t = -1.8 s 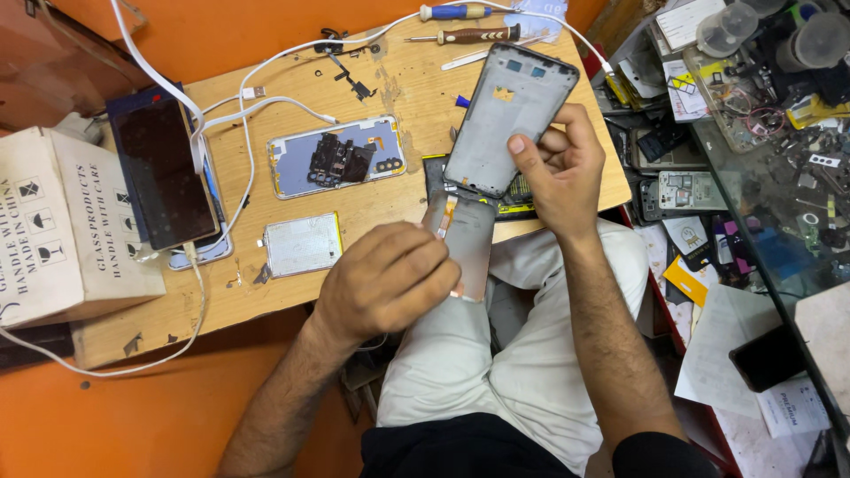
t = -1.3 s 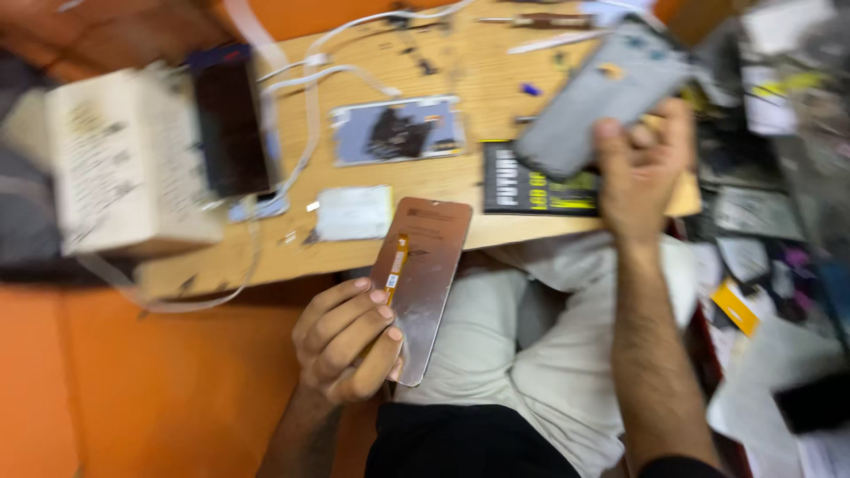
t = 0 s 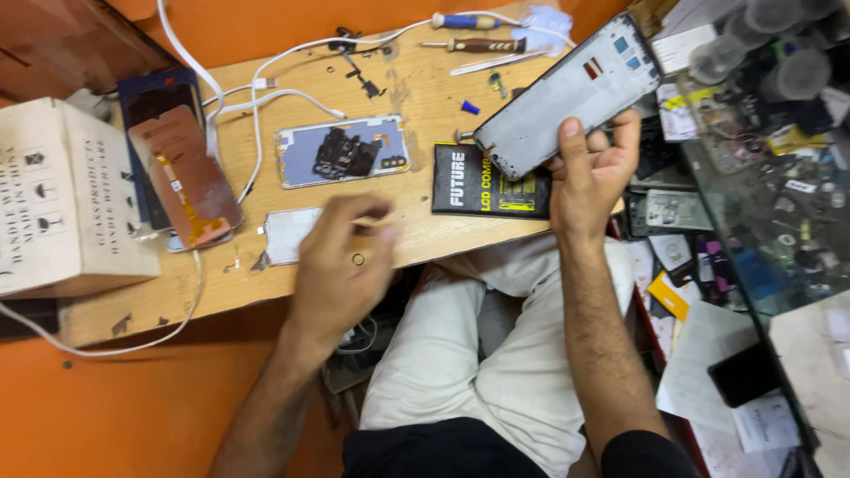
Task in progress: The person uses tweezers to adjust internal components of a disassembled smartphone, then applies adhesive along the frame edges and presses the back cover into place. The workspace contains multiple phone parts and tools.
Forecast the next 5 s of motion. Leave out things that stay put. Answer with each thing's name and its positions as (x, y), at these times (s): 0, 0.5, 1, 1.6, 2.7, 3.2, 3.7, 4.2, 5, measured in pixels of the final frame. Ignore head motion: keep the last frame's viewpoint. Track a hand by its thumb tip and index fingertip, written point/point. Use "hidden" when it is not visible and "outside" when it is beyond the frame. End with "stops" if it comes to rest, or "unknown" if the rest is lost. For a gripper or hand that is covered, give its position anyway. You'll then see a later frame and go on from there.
gray phone midframe: (568, 97) (569, 108) (510, 164) (512, 164) (517, 175) (527, 167) (513, 162) (510, 163) (537, 163)
left hand: (389, 235)/(379, 206) (492, 156)/(489, 138) (451, 167)/(447, 146) (461, 210)/(442, 157) (479, 217)/(458, 131) (489, 213)/(460, 138) (481, 205)/(470, 148) (481, 206)/(480, 153) (492, 220)/(502, 193)
right hand: (574, 119)/(602, 100) (569, 130)/(607, 97) (539, 212)/(562, 171) (539, 207)/(540, 180) (536, 204)/(556, 195) (546, 195)/(548, 167) (536, 193)/(535, 168) (532, 195)/(532, 167) (644, 245)/(657, 243)

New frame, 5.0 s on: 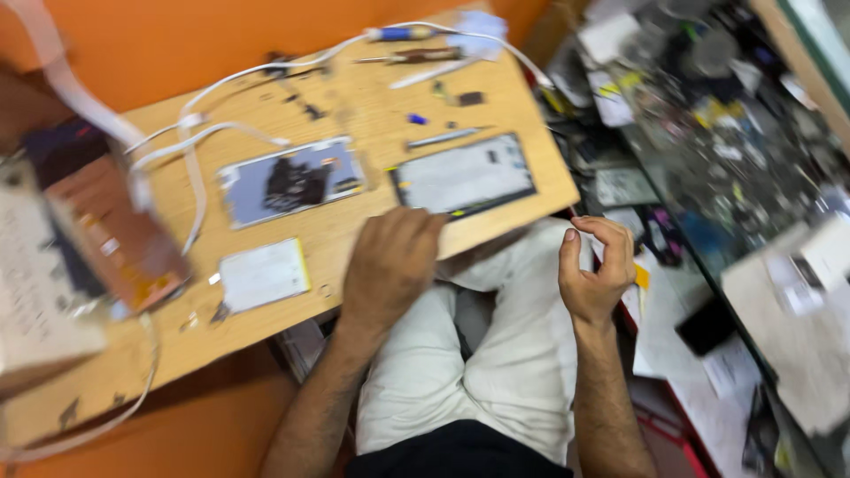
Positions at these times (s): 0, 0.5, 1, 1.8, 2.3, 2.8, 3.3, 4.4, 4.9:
gray phone midframe: (462, 175) (462, 175) (462, 175) (440, 171) (419, 162) stops
needle-tip glue bottle: hidden hidden outside (488, 160) (420, 130) (411, 127) (412, 120) (454, 117) (471, 115)
right hand: (577, 231)/(588, 227) outside outside (481, 177)/(487, 136) (436, 132)/(411, 107) (423, 123)/(401, 106) (430, 112)/(408, 102) (480, 117)/(457, 103) (500, 119)/(476, 100)

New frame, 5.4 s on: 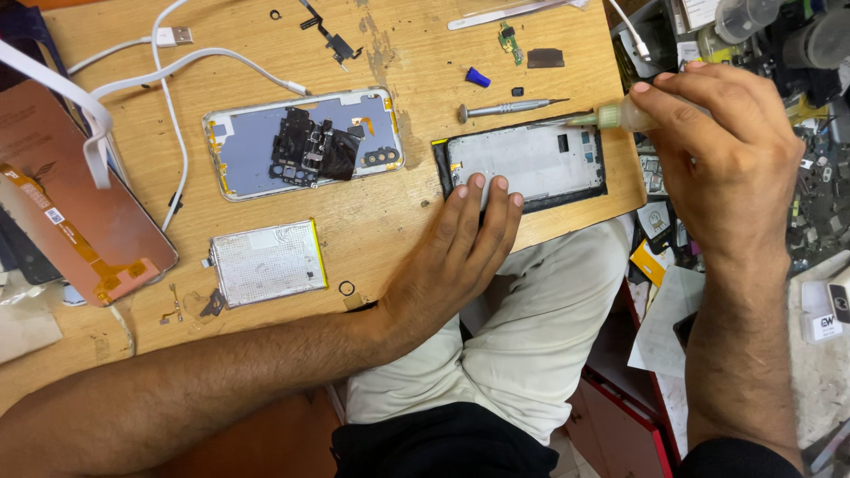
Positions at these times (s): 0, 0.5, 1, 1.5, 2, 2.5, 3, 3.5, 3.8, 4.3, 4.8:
gray phone midframe: (523, 162) (534, 157) (541, 158) (543, 152) (542, 152) (538, 155) (538, 156) (543, 156) (540, 155) (543, 155) (554, 170)
needle-tip glue bottle: (631, 116) (665, 115) (707, 114) (717, 115) (732, 119) (734, 134) (732, 147) (735, 168) (733, 178) (731, 194) (668, 227)
left hand: (488, 246)/(511, 195) (486, 243)/(518, 194) (484, 244)/(524, 194) (480, 244)/(523, 192) (479, 244)/(522, 192) (478, 243)/(520, 192) (478, 244)/(521, 194) (481, 244)/(522, 193) (481, 245)/(520, 193) (487, 248)/(526, 192) (503, 239)/(505, 145)
right hand: (669, 134)/(654, 106) (696, 125)/(685, 97) (717, 112)/(724, 86) (730, 115)/(735, 93) (745, 122)/(747, 97) (745, 134)/(753, 109) (744, 148)/(751, 124) (743, 170)/(751, 149) (743, 184)/(753, 159) (734, 198)/(749, 174) (653, 238)/(683, 201)

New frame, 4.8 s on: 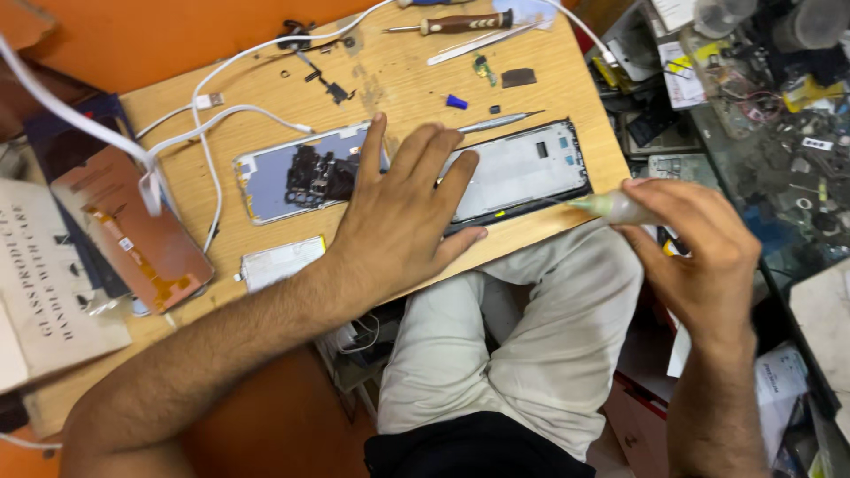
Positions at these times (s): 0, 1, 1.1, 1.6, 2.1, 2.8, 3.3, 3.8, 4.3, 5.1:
needle-tip glue bottle: (627, 208) (517, 199) (516, 199) (516, 203) (515, 207) (537, 211) (563, 203) (594, 199) (631, 199) (668, 190)
left hand: (477, 238)/(464, 153) (446, 238)/(441, 176) stops
right hand: (617, 221)/(632, 182) (531, 199)/(518, 174) (531, 199)/(517, 175) (528, 200)/(517, 177) (533, 205)/(518, 184) (559, 204)/(541, 188) (582, 198)/(569, 183) (610, 196)/(602, 177) (642, 198)/(638, 175) (681, 203)/(680, 179)

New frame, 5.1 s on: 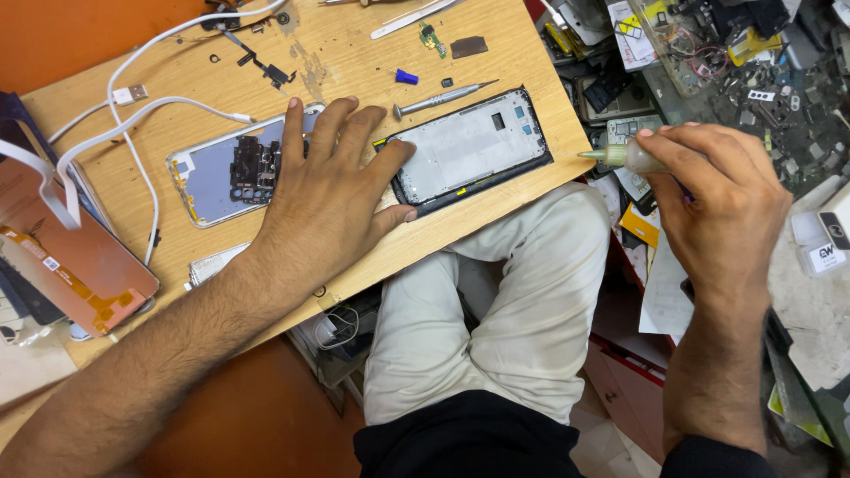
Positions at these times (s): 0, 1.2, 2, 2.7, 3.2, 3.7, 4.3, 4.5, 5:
gray phone midframe: (466, 147) (470, 138) (458, 154) (487, 195) stops
black and yellow LCD box: (465, 153) (465, 153) (462, 158) (492, 200) stops
needle-tip glue bottle: (637, 157) (790, 224) stops
small dark scraper blade: hidden hidden (557, 43) (522, 113) (517, 113) (516, 116) (517, 118) (516, 120) (509, 126)
left hand: (410, 222)/(401, 151) (461, 246)/(450, 162) (440, 226)/(446, 178) (478, 297)/(482, 217) (473, 286)/(480, 218) (467, 281)/(480, 220) (466, 279)/(481, 221) (469, 283)/(482, 221) (480, 280)/(478, 227)
right hand: (652, 168)/(650, 143) (698, 165)/(716, 160) (562, 33)/(563, 36) (520, 123)/(532, 105) (516, 116)/(524, 108) (515, 119)/(524, 113) (516, 122)/(524, 116) (517, 123)/(525, 118) (510, 128)/(516, 124)

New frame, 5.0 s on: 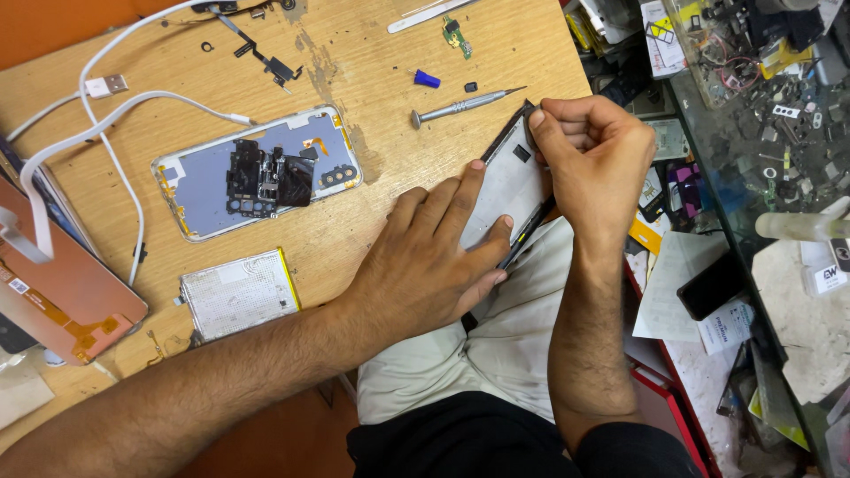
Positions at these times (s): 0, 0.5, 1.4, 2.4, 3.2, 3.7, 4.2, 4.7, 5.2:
small dark scraper blade: (538, 108) (532, 112) (530, 112) (532, 111) (522, 125) (510, 133) (500, 138) (506, 144) (498, 154)
right hand: (539, 110)/(545, 107) (535, 114)/(541, 109) (533, 119)/(541, 115) (529, 119)/(536, 116) (521, 130)/(528, 127) (510, 140)/(515, 138) (502, 149)/(509, 144) (508, 150)/(514, 147) (501, 156)/(506, 152)

